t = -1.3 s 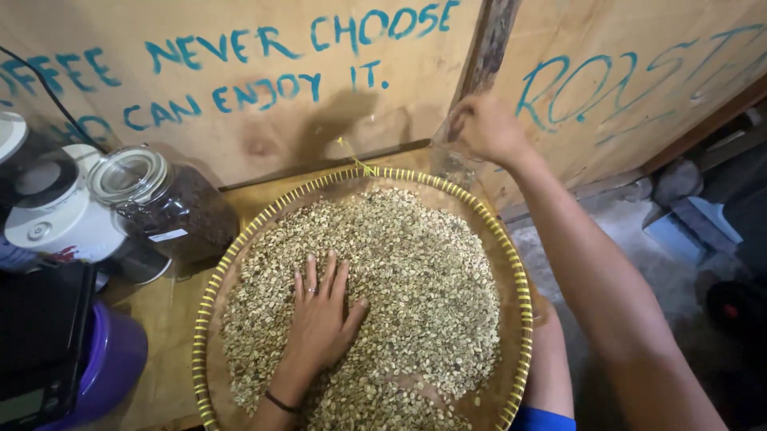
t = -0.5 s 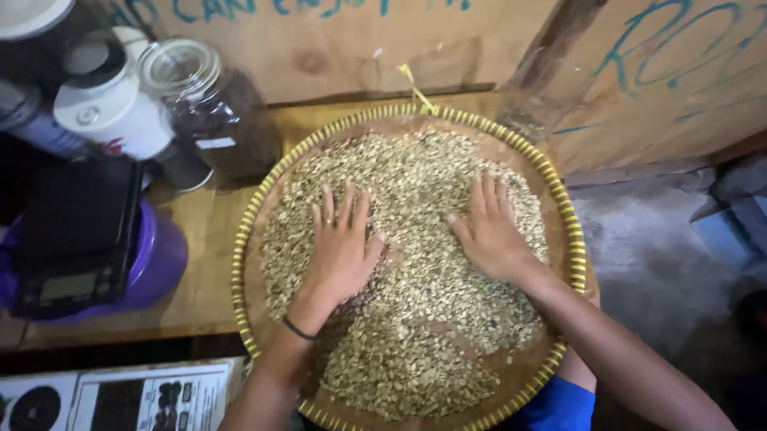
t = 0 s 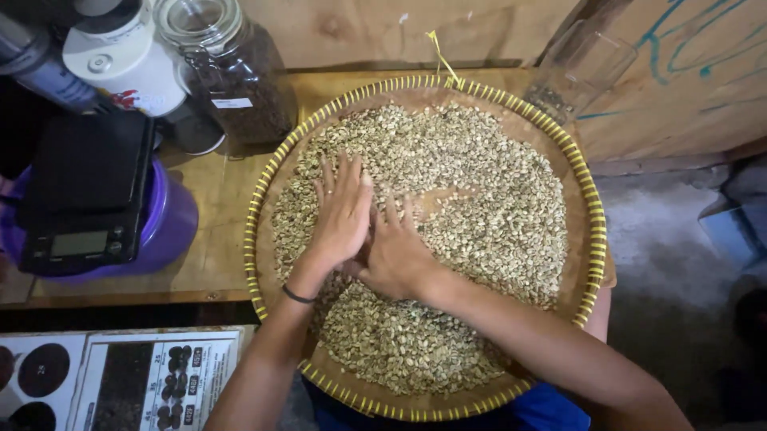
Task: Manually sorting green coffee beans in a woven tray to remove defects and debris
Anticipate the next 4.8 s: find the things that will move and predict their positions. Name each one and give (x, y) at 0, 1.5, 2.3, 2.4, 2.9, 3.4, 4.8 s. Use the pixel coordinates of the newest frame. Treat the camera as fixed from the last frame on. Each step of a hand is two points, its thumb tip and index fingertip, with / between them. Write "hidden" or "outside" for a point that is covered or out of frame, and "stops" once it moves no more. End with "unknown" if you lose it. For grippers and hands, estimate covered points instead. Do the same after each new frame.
left hand: (368, 177)/(359, 155) (432, 242)/(431, 242) (409, 195)/(401, 189) (406, 190)/(403, 176) (387, 185)/(400, 180) (415, 216)/(423, 210) (422, 241)/(427, 238)
right hand: (335, 274)/(356, 226) (463, 186)/(456, 180) (450, 202)/(456, 199) (449, 203)/(456, 199) (475, 176)/(478, 175) (459, 200)/(455, 192) (464, 190)/(453, 181)

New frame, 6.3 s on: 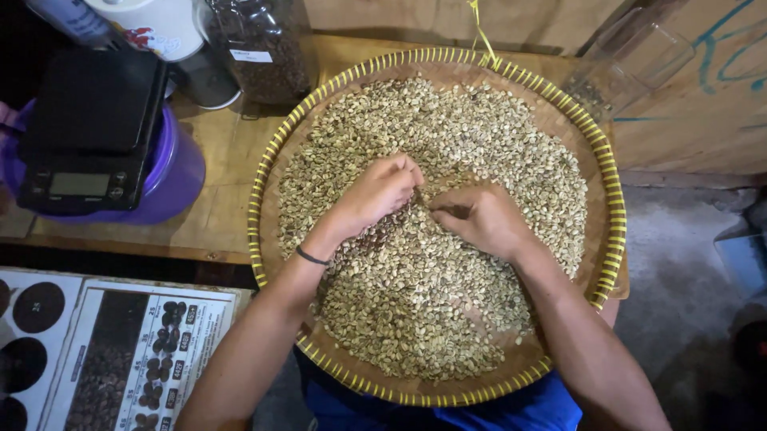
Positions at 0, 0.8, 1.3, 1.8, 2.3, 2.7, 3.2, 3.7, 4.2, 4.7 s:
left hand: (411, 181)/(419, 185) (419, 219)/(419, 223) (408, 173)/(403, 186) (400, 183)/(412, 191) (405, 197)/(411, 194) (412, 207)/(416, 211) (416, 217)/(422, 223) (431, 230)/(433, 231) (431, 231)/(428, 232) (406, 156)/(409, 175)
right hand: (434, 223)/(427, 214) (463, 198)/(445, 203) (426, 229)/(419, 225) (442, 223)/(435, 214) (455, 193)/(446, 191) (484, 170)/(465, 166) (436, 234)/(429, 227) (464, 195)/(459, 192) (485, 172)/(473, 192) (450, 208)/(446, 201)

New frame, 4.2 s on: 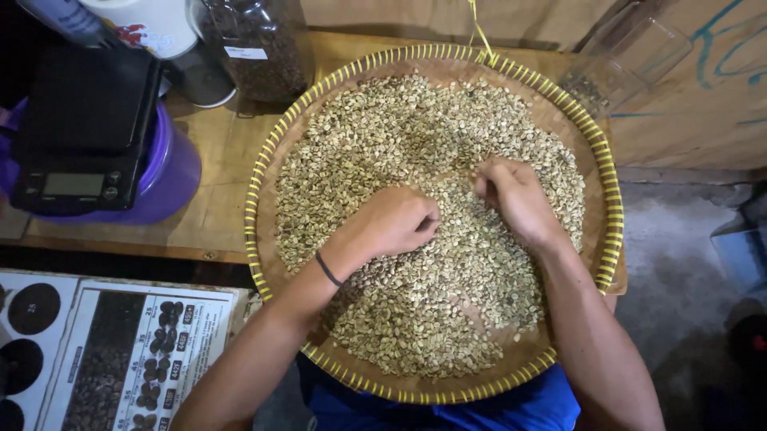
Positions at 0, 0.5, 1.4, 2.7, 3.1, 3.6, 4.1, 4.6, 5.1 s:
left hand: (429, 231)/(426, 231) (403, 155)/(406, 175) (420, 202)/(421, 200) (398, 160)/(409, 157) (430, 189)/(438, 186) (430, 191)/(435, 184) (437, 190)/(440, 186) (429, 188)/(437, 184) (432, 192)/(435, 191)
right hand: (482, 171)/(471, 191) (448, 207)/(444, 200) (472, 185)/(448, 186) (429, 217)/(422, 209) (439, 194)/(439, 183) (433, 194)/(433, 188) (432, 193)/(436, 197) (440, 189)/(436, 181) (437, 195)/(433, 182)

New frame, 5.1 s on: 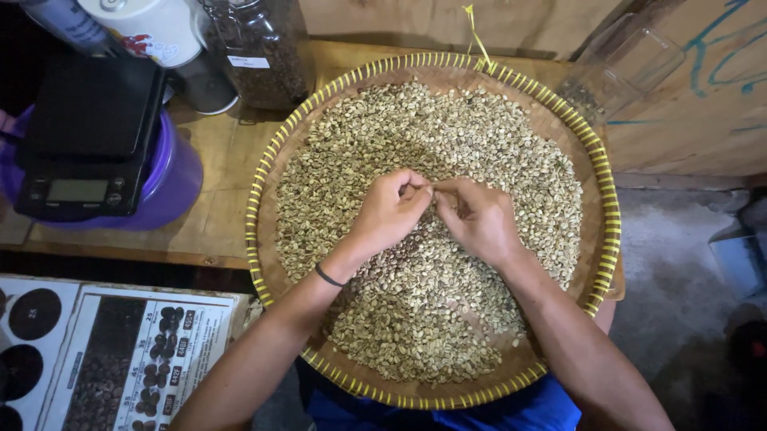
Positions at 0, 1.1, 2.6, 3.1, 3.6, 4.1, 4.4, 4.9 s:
left hand: (432, 197)/(435, 196) (431, 195)/(435, 191) (441, 223)/(435, 169) (450, 218)/(434, 163) (413, 200)/(366, 159) (510, 230)/(495, 172) (508, 262)/(510, 214) (403, 198)/(407, 191)
right hand: (437, 200)/(433, 187) (449, 189)/(439, 187) (491, 190)/(495, 192) (642, 53)/(609, 48) (511, 163)/(505, 136) (505, 159)/(503, 139) (507, 161)/(502, 146) (451, 190)/(450, 183)

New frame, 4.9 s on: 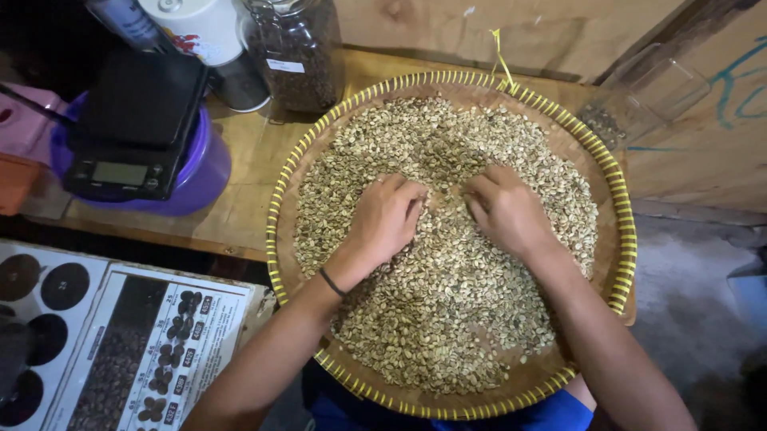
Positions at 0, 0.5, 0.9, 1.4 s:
left hand: (419, 207)/(423, 200) (422, 207)/(426, 204) (426, 213)/(428, 210) (413, 179)/(414, 178)
right hand: (466, 203)/(465, 196) (443, 206)/(443, 201) (453, 195)/(453, 194) (448, 211)/(433, 206)

